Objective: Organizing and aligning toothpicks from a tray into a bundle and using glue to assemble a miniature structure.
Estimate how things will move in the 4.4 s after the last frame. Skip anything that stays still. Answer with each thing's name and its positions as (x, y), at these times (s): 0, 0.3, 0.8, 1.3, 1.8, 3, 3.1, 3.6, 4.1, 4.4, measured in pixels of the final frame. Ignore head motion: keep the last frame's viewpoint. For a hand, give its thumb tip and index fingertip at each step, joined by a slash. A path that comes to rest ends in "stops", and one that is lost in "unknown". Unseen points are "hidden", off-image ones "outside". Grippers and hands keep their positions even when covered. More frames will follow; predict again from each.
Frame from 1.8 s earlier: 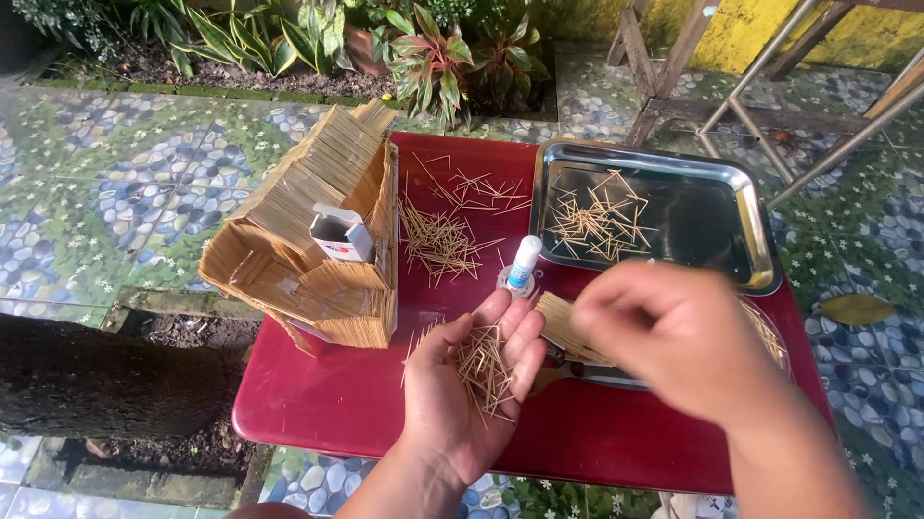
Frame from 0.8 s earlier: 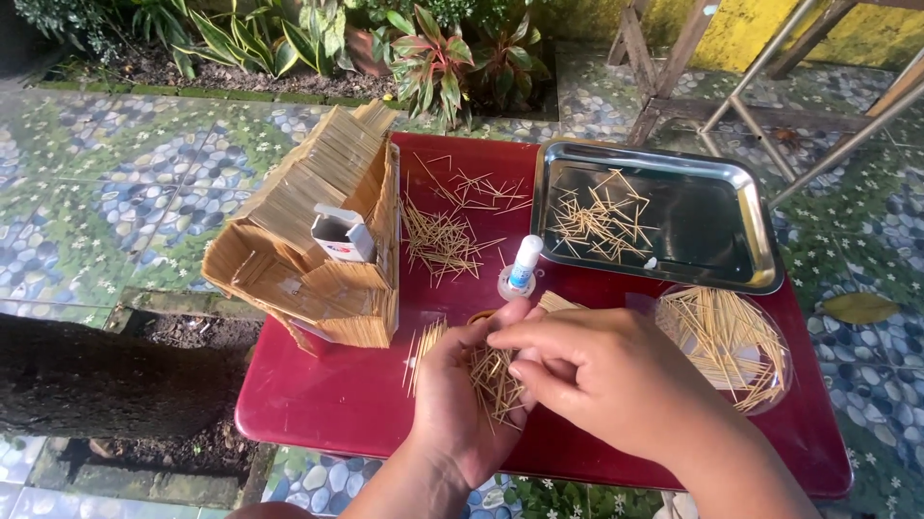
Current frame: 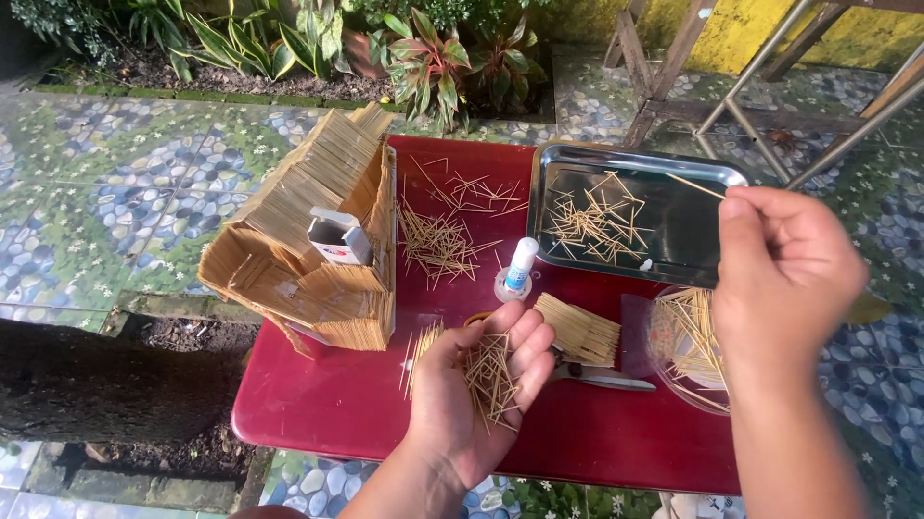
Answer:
handful of toothpicks: (489, 379) (490, 378) (489, 378) (488, 378) (490, 378) (484, 372) (486, 371) (478, 365) (473, 363) (464, 360)
left hand: (482, 328)/(520, 306) (483, 328)/(521, 306) (482, 326)/(519, 309) (480, 327)/(519, 307) (482, 328)/(521, 308) (479, 324)/(517, 303) (478, 323)/(516, 303) (468, 318)/(501, 297) (458, 318)/(490, 294) (449, 316)/(478, 290)
right hand: (734, 194)/(740, 192) (636, 267)/(619, 259) (539, 367)/(524, 358) (530, 394)/(547, 411) (545, 398)/(548, 412) (696, 211)/(700, 205) (648, 271)/(629, 263) (539, 416)/(578, 438) (520, 413)/(534, 420) (506, 417)/(532, 415)

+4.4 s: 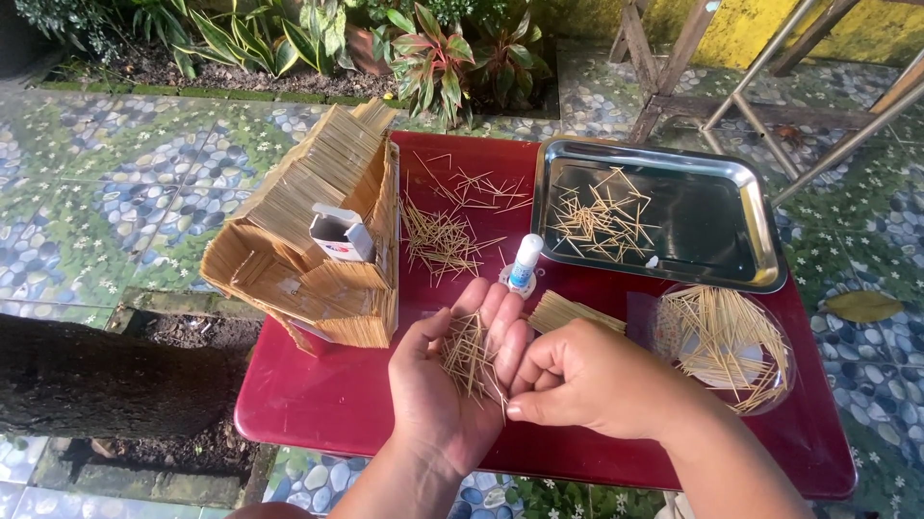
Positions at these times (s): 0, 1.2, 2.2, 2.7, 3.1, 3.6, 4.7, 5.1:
single toothpick: hidden hidden (492, 373) (639, 218) hidden hidden hidden hidden
right hand: (510, 413)/(536, 412) (579, 309)/(566, 301) (511, 397)/(521, 408) (657, 244)/(648, 244) (618, 286)/(606, 287) (513, 408)/(549, 410) (624, 279)/(617, 281) (531, 389)/(526, 400)

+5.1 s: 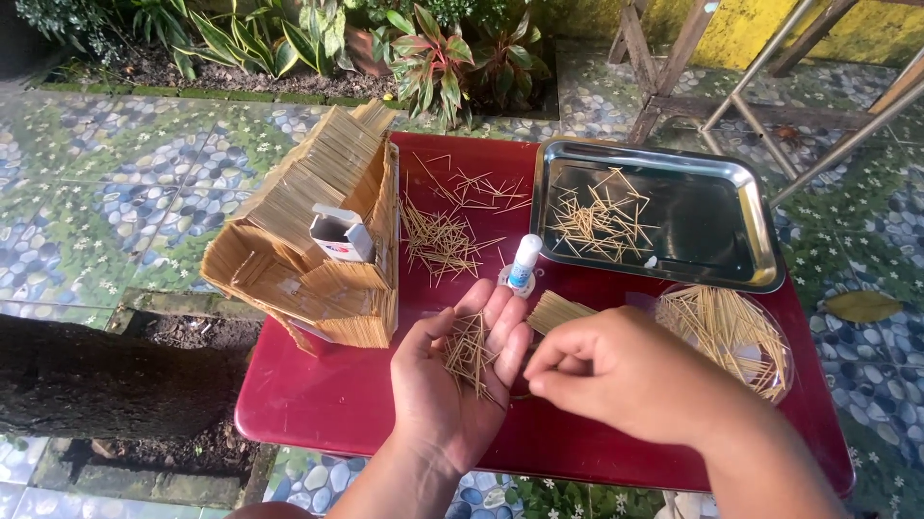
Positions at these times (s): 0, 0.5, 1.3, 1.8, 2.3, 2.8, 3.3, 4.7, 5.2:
single toothpick: hidden hidden hidden (529, 432) (558, 437) (558, 437) (542, 432) hidden hidden
right hand: (530, 388)/(525, 399) (497, 394)/(500, 393) (497, 389)/(507, 400) (502, 367)/(511, 383) (672, 221)/(666, 216) (582, 426)/(561, 429) (579, 436)/(592, 441) (517, 402)/(492, 391) (511, 399)/(509, 416)

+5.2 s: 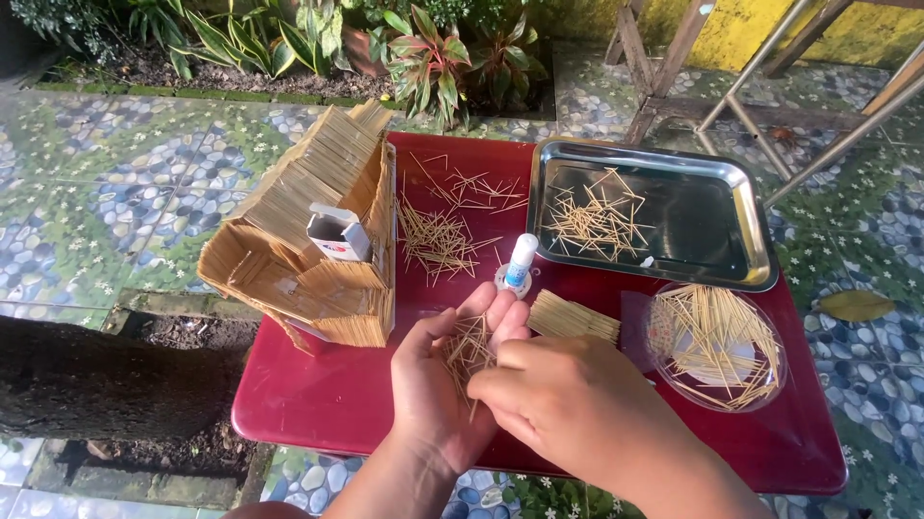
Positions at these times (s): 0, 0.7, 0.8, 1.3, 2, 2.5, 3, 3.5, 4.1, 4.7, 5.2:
handful of toothpicks: (465, 353) (461, 348) (464, 347) (468, 352) (476, 364) (476, 367) (480, 370) (485, 369) (478, 355) (470, 350) (471, 351)
single toothpick: hidden (652, 204) (620, 209) hidden hidden hidden hidden hidden hidden hidden hidden
single toothpick: hidden hidden hidden hidden hidden hidden hidden hidden hidden (496, 381) (585, 267)
left hand: (458, 312)/(491, 290) (451, 313)/(487, 289) (453, 313)/(489, 290) (458, 314)/(493, 291) (470, 323)/(511, 298) (478, 328)/(513, 303) (481, 328)/(521, 305) (481, 329)/(526, 307) (470, 312)/(507, 297) (459, 312)/(498, 292) (460, 315)/(499, 290)
right hand: (506, 396)/(505, 414) (645, 231)/(636, 219) (621, 229)/(634, 206) (532, 347)/(509, 323) (500, 364)/(487, 336) (504, 364)/(485, 348) (502, 358)/(490, 352) (510, 363)/(516, 367) (514, 415)/(533, 405) (534, 389)/(552, 406) (611, 305)/(603, 305)

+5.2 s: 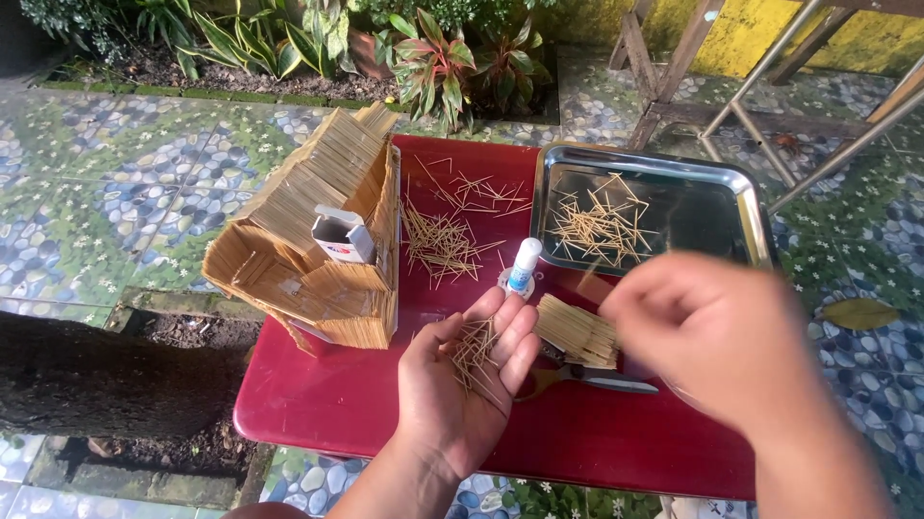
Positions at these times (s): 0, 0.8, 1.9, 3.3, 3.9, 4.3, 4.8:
left hand: (463, 319)/(503, 294) (464, 315)/(473, 318) (451, 313)/(492, 290) (468, 322)/(511, 304) stops
right hand: (615, 311)/(606, 310) (518, 397)/(515, 399) (606, 305)/(598, 315) (527, 375)/(530, 381) (525, 379)/(545, 396) (599, 286)/(592, 282) (643, 307)/(632, 304)

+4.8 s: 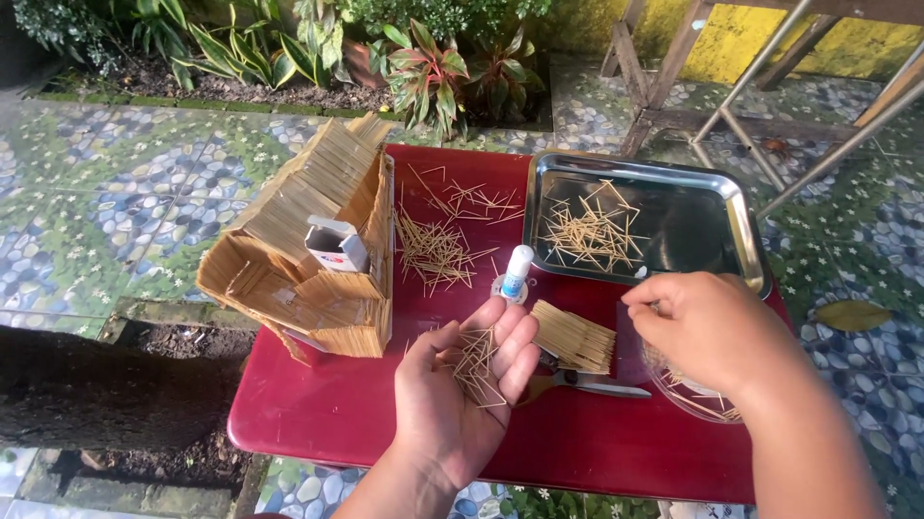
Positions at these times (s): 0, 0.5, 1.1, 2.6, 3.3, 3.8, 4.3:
handful of toothpicks: (475, 365) (471, 365) (470, 363) (489, 375) (491, 379) (488, 372) (488, 372)
left hand: (459, 328)/(502, 303) (460, 325)/(468, 335) (453, 325)/(493, 305) (485, 337)/(528, 318) (485, 341)/(529, 333) (482, 334)/(531, 317) (482, 330)/(529, 313)
right hand: (635, 311)/(624, 309) (514, 409)/(517, 393) (506, 389)/(503, 396) (520, 353)/(502, 343) (530, 359)/(512, 353) (674, 232)/(675, 235) (640, 264)/(628, 247)

